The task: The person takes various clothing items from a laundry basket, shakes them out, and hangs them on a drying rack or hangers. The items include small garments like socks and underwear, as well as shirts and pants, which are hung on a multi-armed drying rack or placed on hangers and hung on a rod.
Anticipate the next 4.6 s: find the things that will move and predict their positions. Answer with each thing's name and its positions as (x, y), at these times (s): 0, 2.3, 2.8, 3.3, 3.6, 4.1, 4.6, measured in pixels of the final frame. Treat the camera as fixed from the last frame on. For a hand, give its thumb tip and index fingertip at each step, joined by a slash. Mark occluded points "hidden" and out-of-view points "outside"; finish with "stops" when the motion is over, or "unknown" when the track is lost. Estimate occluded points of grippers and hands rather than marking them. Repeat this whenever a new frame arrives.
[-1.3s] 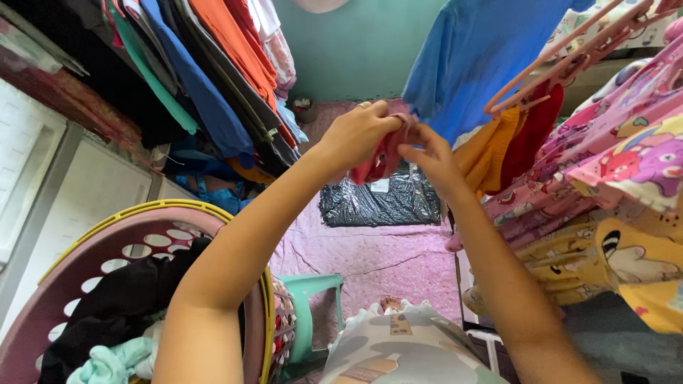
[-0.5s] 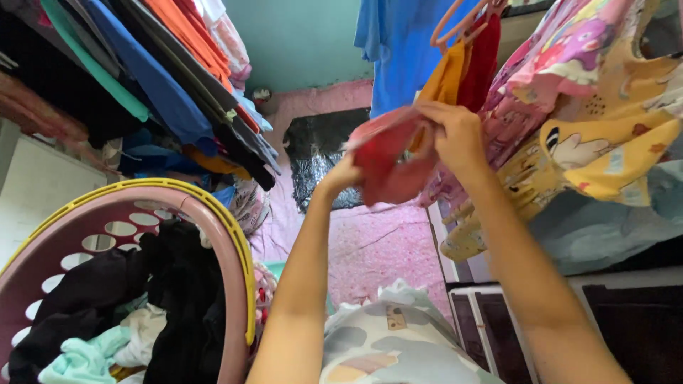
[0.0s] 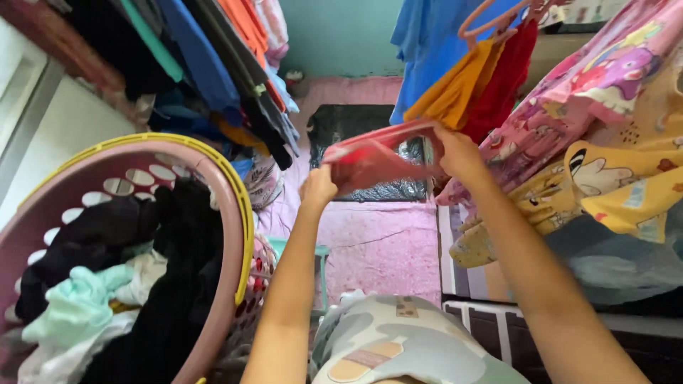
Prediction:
dusty pink underwear: (381, 156) (547, 71) (592, 39) (496, 52) (421, 62) (424, 47) (419, 63)
pink clip hanger: (502, 19) outside outside outside outside outside outside
left hand: (327, 182)/(330, 170) outside outside outside outside outside outside
right hand: (444, 158)/(431, 126) outside outside outside outside outside outside

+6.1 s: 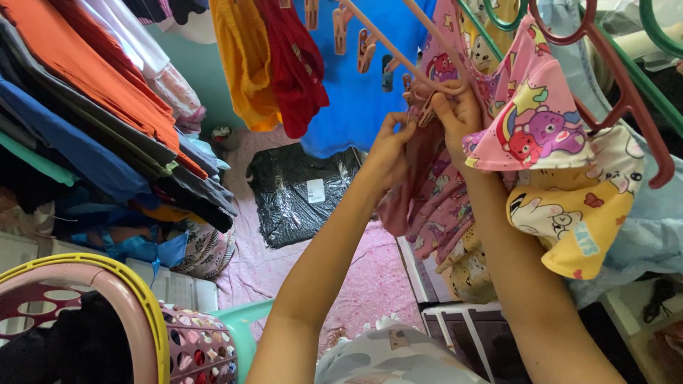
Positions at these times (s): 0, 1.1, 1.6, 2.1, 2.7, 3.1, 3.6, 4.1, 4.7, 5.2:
dusty pink underwear: (411, 171) (415, 176) hidden hidden hidden hidden hidden hidden (409, 146) (409, 146)
mint green underwear: outside outside outside outside outside (62, 367) (240, 223) (329, 181) (343, 177) (323, 178)
pink clip hanger: (395, 43) (405, 61) stops
left hand: (415, 120)/(412, 118) (411, 154)/(408, 136) (259, 227)/(243, 204) outside outside outside (142, 289)/(148, 268) (282, 194)/(277, 178) (313, 181)/(316, 179) (270, 170)/(276, 163)
right hand: (438, 89)/(439, 83) (423, 164)/(452, 135) (259, 237)/(270, 189) outside outside outside (257, 200)/(230, 218) (337, 177)/(333, 162) (348, 176)/(350, 140) (336, 175)/(339, 157)

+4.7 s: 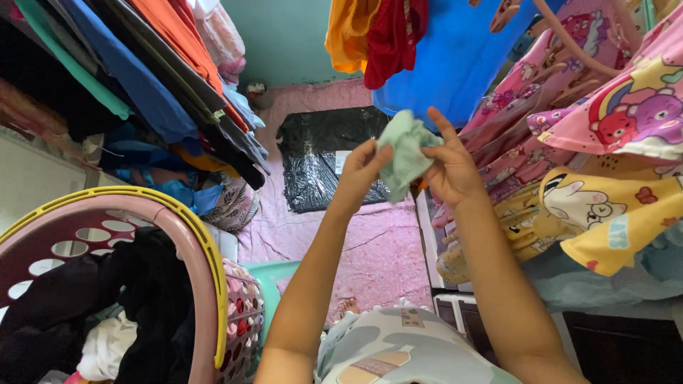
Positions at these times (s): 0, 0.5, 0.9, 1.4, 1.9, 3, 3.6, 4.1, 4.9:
mint green underwear: (404, 151) (381, 150) (414, 143) (455, 156) (456, 130) (457, 94) (445, 120) (389, 128) (390, 126)
pink clip hanger: (571, 37) (571, 37) (571, 37) (571, 37) (571, 37) outside hidden hidden (501, 13)
left hand: (392, 150)/(393, 149) (342, 133)/(348, 126) (391, 135)/(397, 137) (471, 126)/(467, 122) (475, 92)/(460, 76) (514, 88)/(497, 52) (380, 167)/(375, 155) (310, 156)/(308, 144) (330, 155)/(328, 142)
right hand: (425, 150)/(433, 111) (412, 148)/(417, 128) (416, 146)/(422, 104) (488, 111)/(505, 102) (570, 52)/(550, 47) (526, 72)/(528, 64) (452, 165)/(459, 169) (412, 187)/(413, 177) (417, 191)/(420, 167)

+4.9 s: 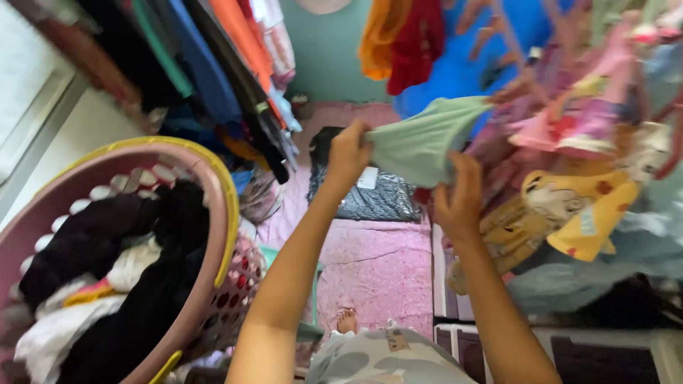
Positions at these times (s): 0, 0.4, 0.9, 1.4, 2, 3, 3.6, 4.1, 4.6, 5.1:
mint green underwear: (425, 142) (472, 109) stops
yellow underwear with pink waistband: (89, 293) (89, 293) (89, 293) (107, 299) (6, 183) (376, 153) (380, 149) (394, 150) (393, 158) (450, 122)
pink clip hanger: (518, 48) (518, 48) (518, 48) (518, 48) (518, 48) (518, 48) (518, 48) (518, 48) (518, 48) (537, 6)
left hand: (369, 146)/(369, 134) (312, 215)/(297, 199) (89, 310)/(90, 284) (93, 302)/(95, 296) outside (327, 155)/(330, 140) (335, 140)/(331, 143) (335, 129)/(341, 135) (418, 126)/(425, 116) (486, 77)/(494, 76)
right hand: (440, 184)/(446, 162) (290, 188)/(280, 181) (130, 266)/(118, 263) (147, 296)/(134, 287) (152, 121)/(162, 127) (435, 140)/(434, 124) (427, 122)/(441, 135) (475, 98)/(474, 118) (508, 65)/(545, 53) (538, 48)/(532, 37)

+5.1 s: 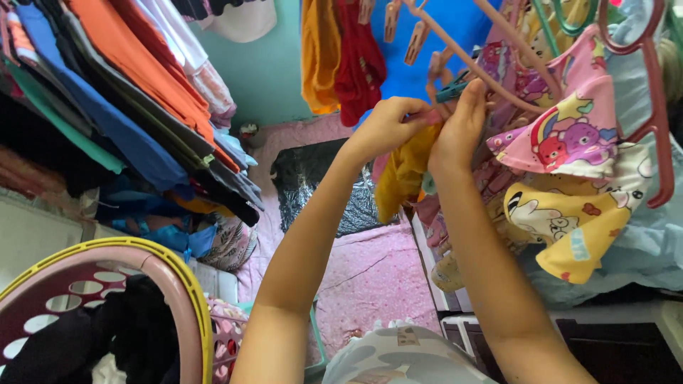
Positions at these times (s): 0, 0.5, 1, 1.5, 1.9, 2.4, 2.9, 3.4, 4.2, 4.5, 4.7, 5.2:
yellow underwear with pink waistband: (406, 165) (396, 154) (404, 152) (370, 179) stops
white garment: (109, 370) (109, 370) (109, 370) (109, 370) (109, 370) (109, 370) outside outside (171, 164) (275, 63) (312, 130) (328, 177)
pink clip hanger: (470, 53) (458, 35) (456, 42) (423, 108) stops
left hand: (431, 119)/(440, 115) (426, 106)/(425, 101) (439, 90)/(438, 89) (335, 198)/(320, 171) outside outside outside outside (19, 109)/outside outside (219, 67)/(224, 59) (234, 188)/(227, 170)
right hand: (477, 83)/(467, 68) (476, 79)/(461, 80) (469, 83)/(457, 77) (334, 197)/(354, 159) (145, 379)/(119, 327) outside outside outside (171, 178)/(164, 154) (292, 35)/(296, 12) (324, 78)/(326, 73) (357, 106)/(357, 115)

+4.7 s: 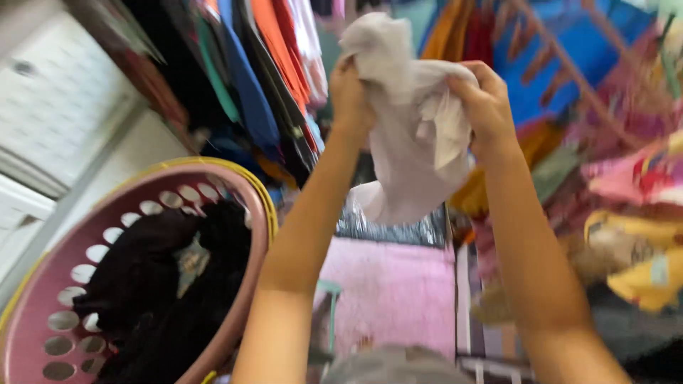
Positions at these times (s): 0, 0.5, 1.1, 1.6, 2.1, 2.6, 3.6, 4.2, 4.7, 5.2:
white garment: (411, 128) (404, 175) (399, 203) (376, 195) (378, 195) (402, 203) (388, 206) (394, 200) (385, 194) (375, 230)
left hand: (357, 53)/(362, 48) (322, 162)/(320, 145) (395, 143)/(399, 138) (342, 161)/(358, 158) (316, 173)/(329, 171) (374, 197)/(361, 177) (361, 165)/(383, 163) (362, 230)/(364, 231) (351, 201)/(367, 197) (311, 193)/(323, 195)
right hand: (449, 79)/(453, 76) (463, 116)/(460, 124) (411, 169)/(409, 148) (427, 172)/(432, 165) (452, 176)/(439, 137) (420, 190)/(408, 158) (419, 226)/(446, 209) (418, 194)/(399, 188) (430, 203)/(408, 194) (455, 202)/(433, 193)

